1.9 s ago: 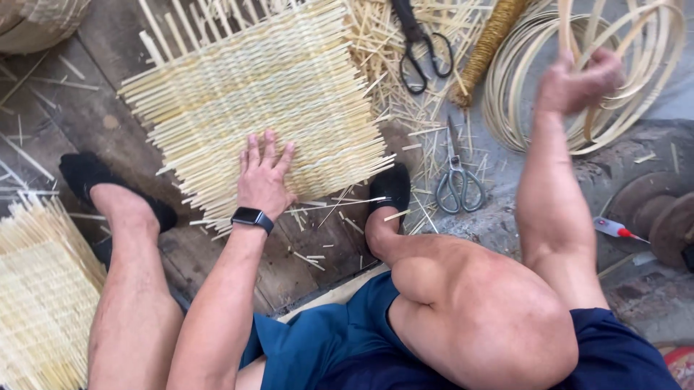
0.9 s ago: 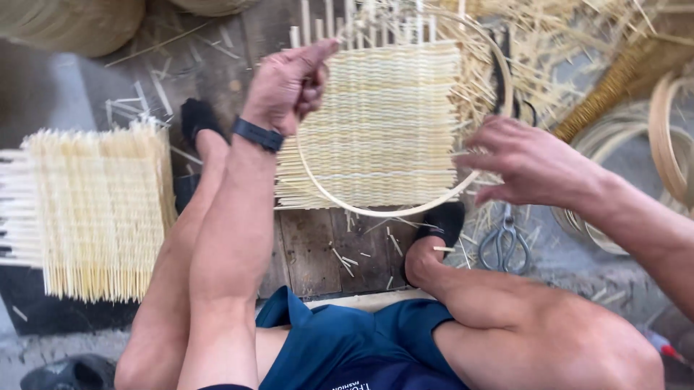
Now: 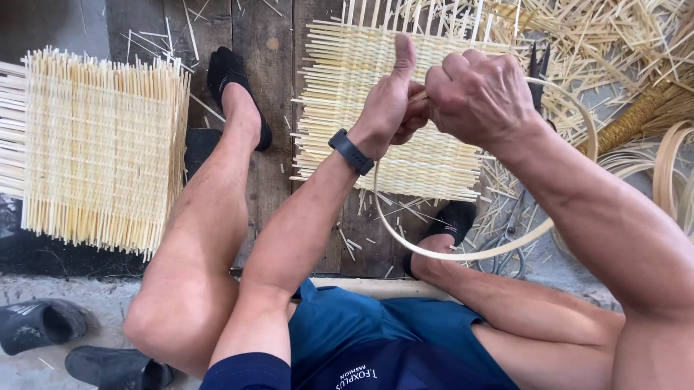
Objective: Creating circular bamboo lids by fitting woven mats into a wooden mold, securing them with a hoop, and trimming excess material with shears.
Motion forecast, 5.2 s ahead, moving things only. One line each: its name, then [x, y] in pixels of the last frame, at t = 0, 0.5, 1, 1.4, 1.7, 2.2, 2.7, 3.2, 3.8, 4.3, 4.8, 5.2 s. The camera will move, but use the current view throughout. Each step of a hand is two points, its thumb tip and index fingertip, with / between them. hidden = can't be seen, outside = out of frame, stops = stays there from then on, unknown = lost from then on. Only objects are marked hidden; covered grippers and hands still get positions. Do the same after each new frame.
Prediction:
bamboo hoop: [486, 168] [436, 75] [408, 56] [384, 102] [382, 113] [383, 117] [391, 111] [386, 116] [395, 119] [386, 123] stops
left hand: [393, 44]/[400, 107] [315, 37]/[338, 54] [291, 62]/[313, 43] [310, 110]/[313, 89] [309, 112]/[308, 86] [315, 113]/[312, 99] [322, 112]/[317, 98] [317, 116]/[313, 107] [380, 36]/[371, 43] [391, 36]/[373, 49] [384, 35]/[369, 54] [332, 53]/[330, 78]
right hand: [417, 91]/[462, 91] [569, 37]/[533, 61] [520, 53]/[507, 56] [454, 118]/[460, 106] [457, 119]/[461, 116] [456, 119]/[460, 115] [460, 115]/[463, 113] [455, 121]/[460, 117] [360, 174]/[362, 137] [405, 46]/[403, 49] [438, 50]/[433, 87] [439, 55]/[433, 91]

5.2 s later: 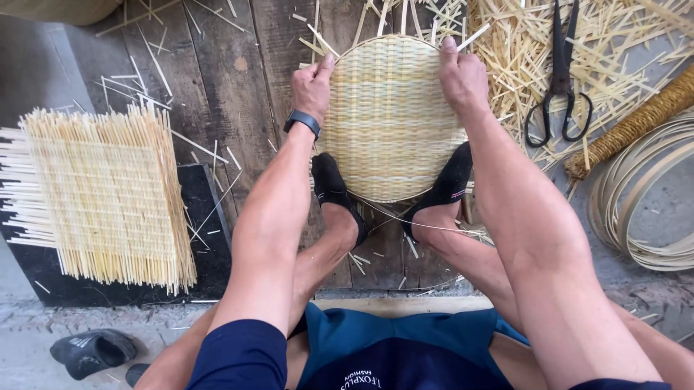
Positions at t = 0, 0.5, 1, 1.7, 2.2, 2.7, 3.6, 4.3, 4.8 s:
woven bamboo mat: [395, 117] [399, 112] [379, 108] [390, 109] [395, 113] [377, 111] [384, 117] stops
bamboo hoop: [395, 117] [399, 112] [378, 108] hidden hidden hidden hidden hidden hidden
round wooden mold with two handles: hidden hidden hidden [393, 112] [399, 110] [377, 110] [385, 116] [390, 121] [391, 120]
large black shears: [561, 82] [561, 82] [561, 82] [561, 82] [543, 105] [546, 101] [481, 108] [464, 84] [470, 111]
left hand: [330, 54]/[333, 80] [313, 98]/[310, 96] [299, 78]/[306, 80] [345, 103]/[311, 68] [389, 168]/[423, 83] [388, 157]/[385, 86] [412, 152]/[406, 87] [397, 169]/[421, 107] [397, 160]/[426, 113]
right hand: [451, 39]/[448, 80] [603, 104]/[622, 133] [449, 114]/[451, 123] [505, 112]/[513, 107] [518, 146]/[530, 136] [500, 131]/[491, 145] [496, 123]/[514, 131] [480, 106]/[509, 88] [474, 136]/[502, 126]

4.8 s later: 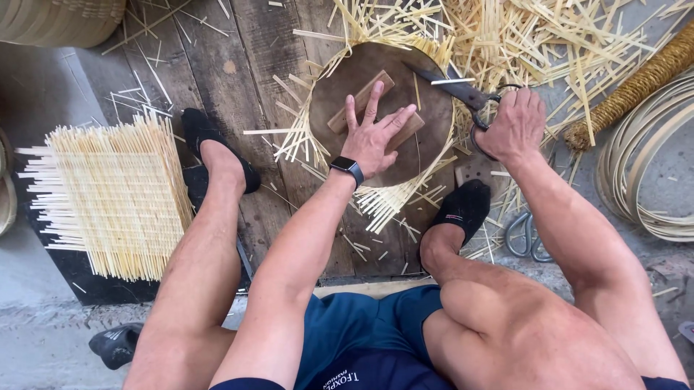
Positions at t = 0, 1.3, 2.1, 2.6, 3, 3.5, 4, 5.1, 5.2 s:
woven bamboo mat: [380, 115] [379, 114] [374, 121] [371, 125] [375, 126] [373, 124] [373, 121] [369, 129] [364, 126]
round wooden mold with two handles: [381, 115] [381, 114] [375, 122] [372, 126] [377, 127] [374, 125] [374, 122] [369, 129] [364, 126]
large black shears: [468, 95] [490, 85] [462, 75] [452, 77] [443, 78] [436, 76] [441, 71] [441, 77] [458, 78]
left hand: [393, 154]/[414, 104] [403, 163]/[404, 149] [386, 159]/[376, 153] [405, 151]/[372, 96] [398, 166]/[391, 104] [381, 167]/[400, 115] [374, 160]/[400, 131] [362, 172]/[376, 172] [362, 173]/[370, 160]
right hand: [478, 121]/[507, 108] [510, 94]/[531, 97] [487, 85]/[508, 79] [470, 97]/[495, 79] [465, 92]/[488, 66] [460, 95]/[490, 66] [464, 93]/[492, 66] [472, 89]/[491, 70] [497, 96]/[511, 85]

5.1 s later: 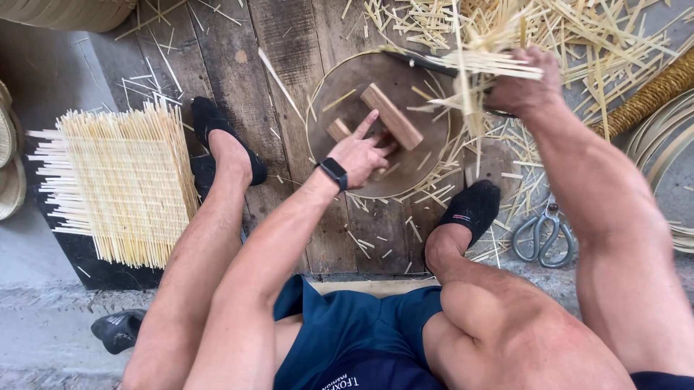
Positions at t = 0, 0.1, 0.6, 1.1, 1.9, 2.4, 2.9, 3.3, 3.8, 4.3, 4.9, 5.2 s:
woven bamboo mat: [380, 124] [375, 121] [375, 120] [375, 121] [372, 128] [372, 128] [382, 136] [384, 134] [384, 137] [384, 127] [392, 119] [388, 120]
bamboo hoop: [380, 124] [375, 121] [375, 120] [375, 121] [372, 128] [372, 128] [382, 136] [384, 134] [384, 137] [384, 127] [392, 119] [388, 120]
round wooden mold with two handles: [380, 124] [375, 121] [375, 120] [375, 121] [372, 128] [372, 128] [382, 136] [384, 135] [384, 137] [385, 127] [393, 119] [388, 119]
large black shears: [455, 71] [473, 73] [455, 69] [443, 63] [538, 108] [576, 50] [552, 69] stops
left hand: [372, 167]/[386, 167] [372, 168]/[380, 155] [410, 152]/[370, 95] [403, 161]/[380, 97] [397, 172]/[384, 102] [381, 104]/[375, 83] [420, 70]/[410, 69] [419, 60]/[405, 45] [327, 115]/[321, 111] [332, 162]/[331, 165] [371, 179]/[372, 174] [364, 176]/[360, 164]
right hand: [487, 85]/[507, 65] [513, 92]/[527, 81] [488, 95]/[505, 86] [473, 89]/[491, 61] [561, 124]/[584, 120] [558, 72]/[576, 78] [449, 134]/[453, 138] [463, 127]/[464, 131] [446, 154]/[455, 157] [445, 157]/[451, 155] [444, 160]/[445, 161] [447, 155]/[451, 149]

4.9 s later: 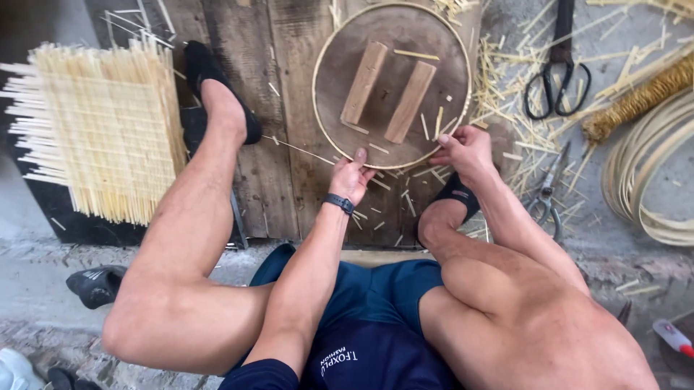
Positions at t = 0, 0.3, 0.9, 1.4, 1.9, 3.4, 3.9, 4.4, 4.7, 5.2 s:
woven bamboo mat: [391, 87] [389, 85] [449, 28] [450, 9] outside outside outside hidden hidden hidden
bamboo hoop: [391, 87] [389, 85] [449, 28] [450, 9] outside outside outside hidden hidden hidden
round wooden mold with two handles: [391, 87] [388, 85] [452, 56] [443, 55] [434, 94] [413, 66] stops
woven bamboo mat: [106, 132] [106, 132] [106, 132] [106, 132] [106, 132] [106, 132] [106, 132] [106, 132] [106, 132] [108, 153]
left hand: [362, 151]/[363, 146] [357, 145]/[353, 133] [418, 47]/[409, 12] [401, 19]/outside outside outside outside unknown
right hand: [440, 135]/[440, 136] [445, 128]/[449, 123] [423, 77]/[416, 58] [438, 90]/[428, 68] [442, 120]/[435, 104] [449, 154]/[448, 149] [449, 155]/[448, 148] [454, 150]/[454, 142] [464, 129]/[457, 141] [455, 166]/[450, 165]

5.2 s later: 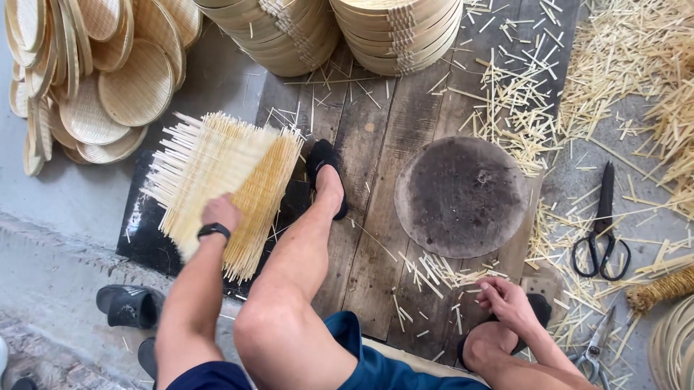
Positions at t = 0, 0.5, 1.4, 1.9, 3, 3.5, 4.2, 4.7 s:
woven bamboo mat: [217, 179] [433, 171] [454, 200] [456, 196] [464, 195] stops
bamboo hoop: hidden hidden hidden hidden outside outside [558, 209] [535, 263]
left hand: [235, 205]/[232, 197] [370, 235]/[396, 208] [386, 190]/[377, 177] [383, 190]/[373, 174] [424, 267]/[459, 219] [460, 250]/[460, 196] [453, 148]/[470, 163] [462, 133]/[456, 188]
right hand: [483, 284]/[478, 284] [562, 224]/[525, 219] [512, 215]/[519, 209] [514, 213]/[528, 204] outside outside [544, 163]/[605, 121] [460, 179]/[512, 174]

